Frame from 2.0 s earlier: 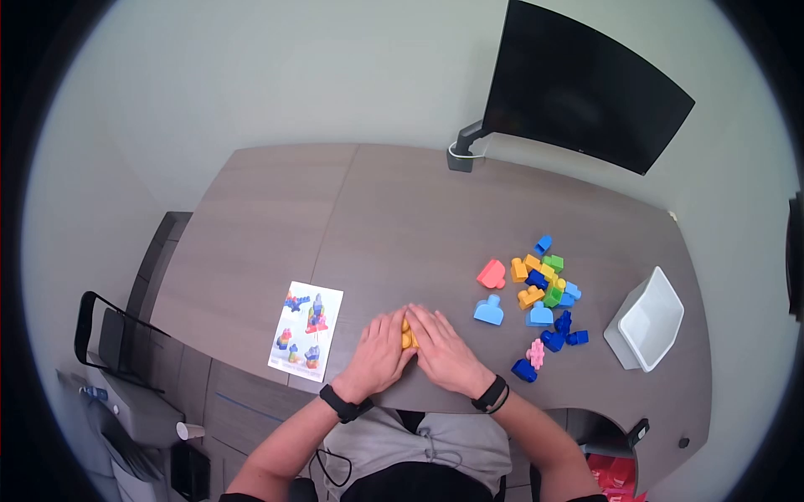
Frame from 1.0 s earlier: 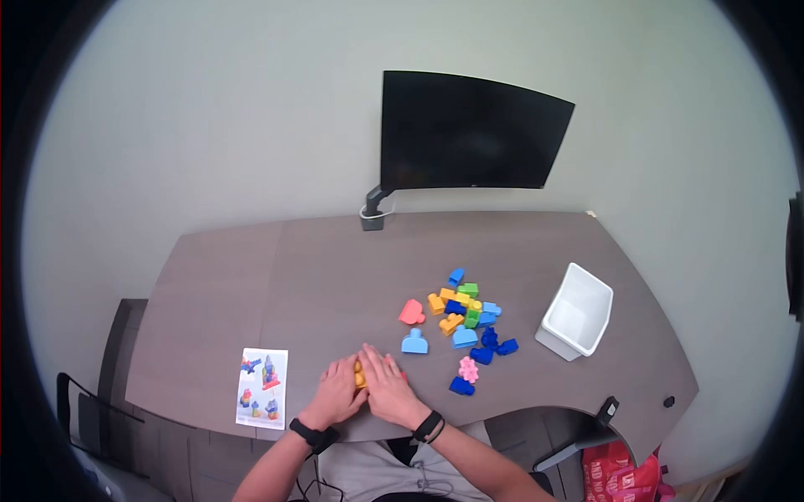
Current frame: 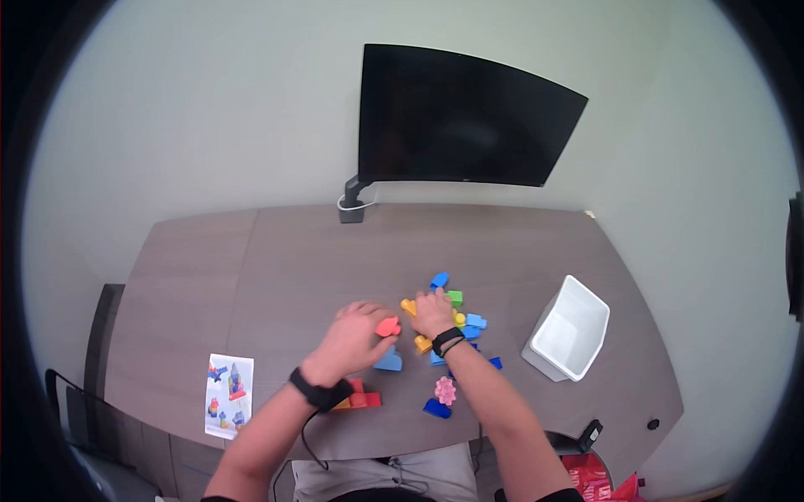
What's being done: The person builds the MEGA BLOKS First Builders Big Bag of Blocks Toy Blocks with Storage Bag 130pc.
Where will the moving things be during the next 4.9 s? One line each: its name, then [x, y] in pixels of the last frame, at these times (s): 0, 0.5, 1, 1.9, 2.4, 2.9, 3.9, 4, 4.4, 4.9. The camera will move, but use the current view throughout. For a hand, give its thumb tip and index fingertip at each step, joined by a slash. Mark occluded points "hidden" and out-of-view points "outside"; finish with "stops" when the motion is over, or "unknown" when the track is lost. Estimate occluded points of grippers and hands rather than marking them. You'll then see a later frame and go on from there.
small orange block: [410, 307] [357, 354] [295, 380] [308, 387] [309, 388] [309, 388] [309, 388] [309, 388] hidden hidden
small orange block: [410, 315] [370, 341] [369, 371] [357, 383] [357, 384] [357, 384] [357, 384] [357, 384] hidden hidden
small yellow block: [460, 320] [460, 320] [460, 320] [460, 320] [457, 317] [369, 349] [294, 381] [295, 380] [309, 386] [310, 386]
small yellow block: [444, 310] [444, 310] [444, 310] [444, 310] [444, 310] [444, 310] [406, 321] [382, 345] [355, 387] [357, 385]
left hand: [392, 341]/[391, 316] [348, 377]/[350, 340] [306, 389]/[296, 369] [319, 396]/[309, 380] [312, 399]/[296, 366] [316, 395]/[308, 366] [293, 393]/[288, 371] [294, 393]/[289, 370] [308, 399]/[303, 377] [307, 398]/[303, 376]
right hand: [410, 323]/[417, 300] [362, 369]/[364, 324] [361, 382]/[370, 362] [355, 394]/[357, 377] [447, 321]/[463, 312] [369, 358]/[373, 340] [398, 338]/[408, 310] [381, 366]/[383, 335] [365, 398]/[349, 376] [426, 349]/[422, 339]

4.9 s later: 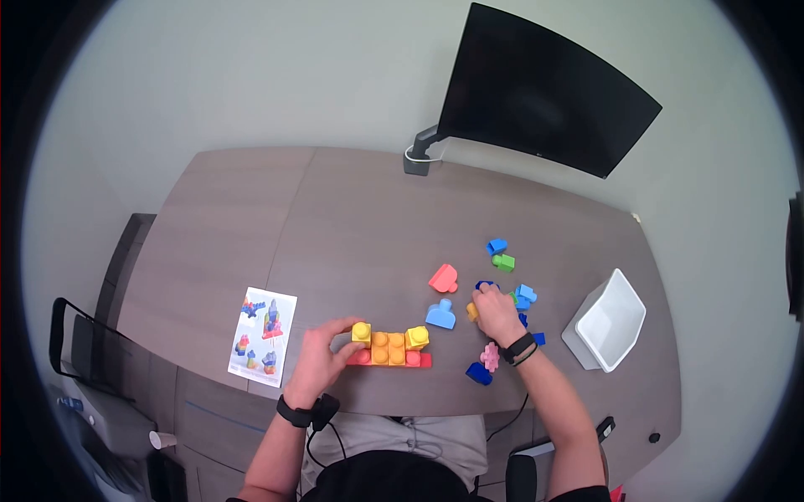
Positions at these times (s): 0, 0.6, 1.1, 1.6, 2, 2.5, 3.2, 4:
red and orange block base: [388, 354] [390, 356] [381, 355] [393, 360] [393, 361] [393, 363] [392, 364] [409, 355]
wide orange block: [474, 310] [432, 329] [383, 340] [396, 343] [395, 343] [394, 344] [393, 347] [406, 344]
small yellow block: [362, 333] [361, 335] [364, 335] [369, 340] [370, 340] [368, 341] [368, 341] [379, 337]
small yellow block: [417, 336] [418, 338] [419, 340] [421, 342] [420, 340] [422, 343] [420, 347] [432, 345]
dark blue block: [479, 373] [479, 373] [479, 373] [479, 373] [479, 373] [479, 373] [473, 370] [438, 395]
left hand: [360, 345]/[360, 321] [369, 353]/[362, 315] [359, 347]/[367, 321] [381, 353]/[375, 335] [385, 358]/[382, 338] [385, 361]/[392, 339] [372, 359]/[373, 338] [428, 415]/[440, 378]
right hand: [478, 312]/[477, 301] [433, 344]/[433, 309] [390, 349]/[391, 333] [421, 351]/[418, 330] [423, 350]/[419, 334] [418, 354]/[419, 333] [474, 362]/[478, 348] [445, 400]/[449, 376]

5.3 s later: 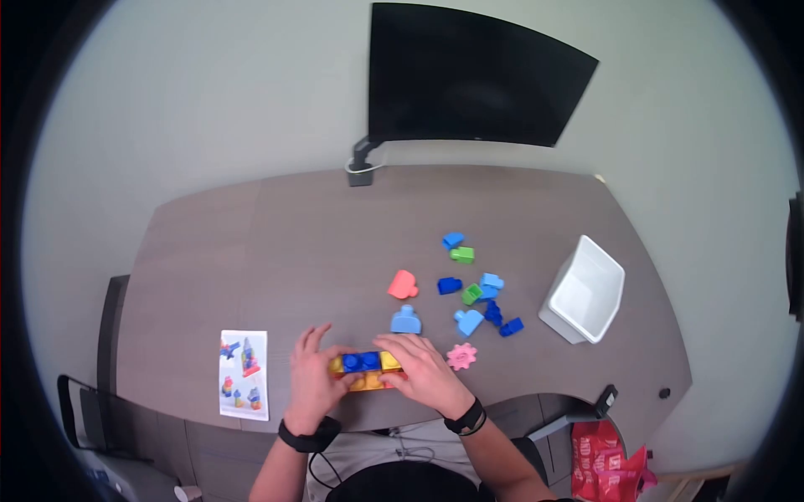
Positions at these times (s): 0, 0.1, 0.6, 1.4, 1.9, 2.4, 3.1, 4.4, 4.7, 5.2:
dark blue block: [511, 328] [511, 328] [501, 314] [332, 357] [348, 357] stops
dark blue block: [450, 285] [450, 285] [450, 285] [450, 285] [431, 292] [364, 364] [373, 357] stops
medium blue block: [487, 292] [487, 292] [487, 292] [487, 292] [487, 292] [487, 292] [487, 292] [500, 292] [425, 369] [367, 381]
left hand: [355, 378]/[351, 353] [354, 379]/[351, 354] [375, 381]/[357, 328] [340, 368]/[330, 346] [357, 370]/[346, 349] [361, 371]/[349, 348] [360, 372]/[350, 349] [347, 377]/[329, 344] [358, 407]/[352, 372] [363, 396]/[358, 364]
right hand: [389, 371]/[388, 344] [413, 359]/[420, 329] [496, 325]/[510, 305] [451, 292]/[450, 282] [431, 304]/[427, 281] [368, 371]/[339, 328] [496, 293]/[488, 268] [495, 301]/[499, 281] [422, 376]/[421, 349] [419, 362]/[417, 331]

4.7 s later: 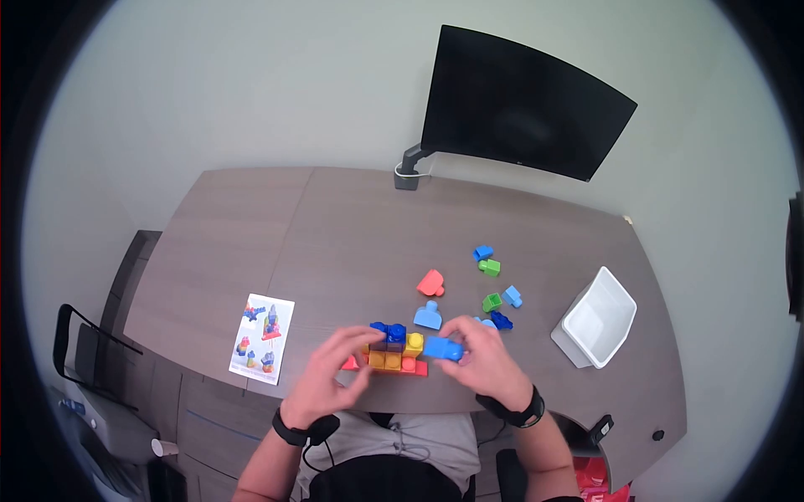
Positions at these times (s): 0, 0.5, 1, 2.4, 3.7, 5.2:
medium blue block: [443, 349] [389, 350] [355, 313] [377, 327] hidden [431, 331]
small light blue block: [513, 296] [513, 296] [509, 291] [398, 328] hidden [447, 357]
light blue rounded block: [485, 325] [485, 325] [485, 325] [477, 306] [388, 320] [462, 322]
left hand: [376, 373]/[379, 337] [383, 364]/[385, 333] [349, 330]/[346, 301] [373, 342]/[372, 319] [373, 344]/[371, 321] [442, 358]/[434, 318]
right hand: [440, 356]/[444, 330] [439, 342]/[443, 314] [505, 299]/[515, 288] [470, 317]/[472, 293] [376, 338]/[380, 309] [441, 333]/[453, 311]

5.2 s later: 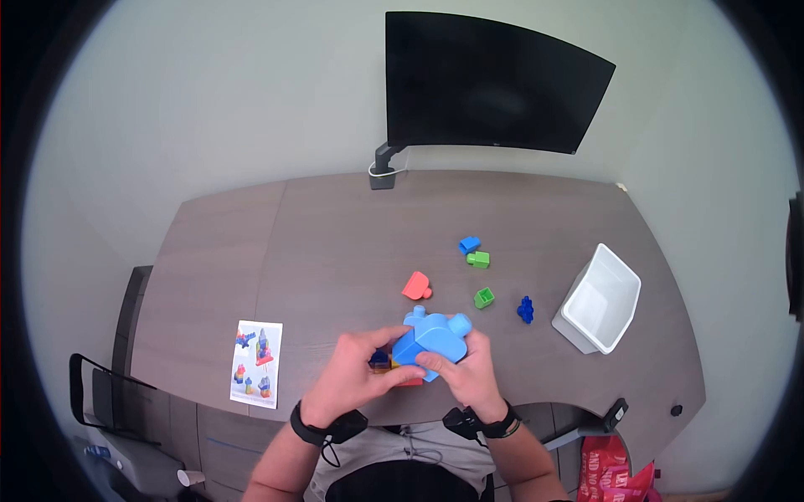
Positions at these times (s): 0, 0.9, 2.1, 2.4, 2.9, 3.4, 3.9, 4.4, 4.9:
medium blue block: [406, 350] [382, 376] [357, 360] [342, 349] [353, 362] [332, 352] [318, 341] [355, 361] [366, 367]
small light blue block: [430, 373] [410, 378] [391, 339] [393, 322] [376, 309] [344, 292] [310, 277] [329, 293] [356, 291]
light blue rounded block: [438, 336] [433, 352] [412, 369] [407, 347] [370, 339] [339, 326] [317, 311] [348, 326] [371, 330]
medium blue block: [469, 245] [469, 245] [469, 245] [469, 245] [469, 245] [464, 244] [447, 234] [384, 352] [396, 352]
left hand: [421, 378]/[410, 334] [400, 400]/[406, 365] [391, 359]/[392, 350] [382, 367]/[367, 314] [394, 377]/[368, 300] [334, 324]/[342, 305] [306, 314]/[309, 293] [342, 336]/[344, 313] [368, 344]/[370, 312]
right hand: [417, 352]/[429, 324] [421, 364]/[437, 336] [391, 376]/[395, 362] [395, 354]/[399, 334] [363, 356]/[374, 337] [450, 234]/[460, 221] [447, 244]/[449, 228] [387, 358]/[409, 369] [386, 339]/[407, 341]

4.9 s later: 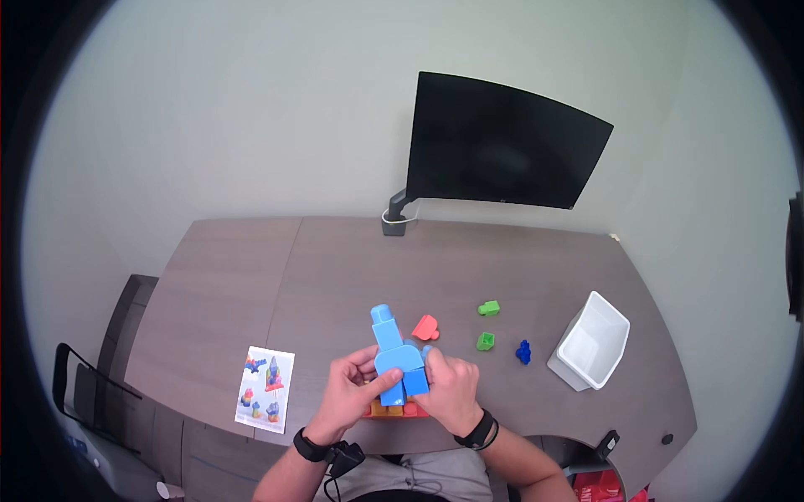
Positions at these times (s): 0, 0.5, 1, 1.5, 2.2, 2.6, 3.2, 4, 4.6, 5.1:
medium blue block: [392, 393] [385, 380] [371, 379] hidden hidden hidden [382, 391] hidden hidden [364, 376]
small light blue block: [384, 326] [389, 323] [354, 328] [372, 357] [364, 356] [390, 362] [386, 362] [362, 358] [368, 353] [368, 353]
light blue rounded block: [398, 360] [393, 349] [367, 346] [388, 360] [384, 371] [389, 374] [387, 376] [370, 368] stops
medium blue block: [416, 382] [424, 406] [424, 406] [489, 360] [396, 380] [399, 385] [403, 392] hidden hidden [381, 373]
small green block: [489, 307] [489, 307] [489, 307] [489, 307] [489, 307] [489, 307] [489, 307] [489, 307] [495, 342] [429, 393]
small green block: [485, 341] [485, 341] [485, 341] [485, 341] [485, 341] [485, 341] [485, 341] [485, 341] [472, 372] [452, 413]
left hand: [399, 371]/[398, 345] [393, 359]/[385, 330] [372, 364]/[356, 335] [383, 377]/[372, 347] [383, 389]/[375, 361] [385, 389]/[384, 361] [386, 391]/[382, 362] [371, 385]/[359, 366] [367, 398]/[315, 330] [349, 411]/[344, 397]
right hand: [410, 369]/[430, 371] [412, 375]/[415, 360] [486, 395]/[501, 385] [484, 367]/[494, 357] [394, 393]/[400, 369] [394, 386]/[400, 360] [473, 434]/[491, 412] [473, 351]/[489, 308] [485, 356]/[486, 339] [432, 391]/[420, 379]

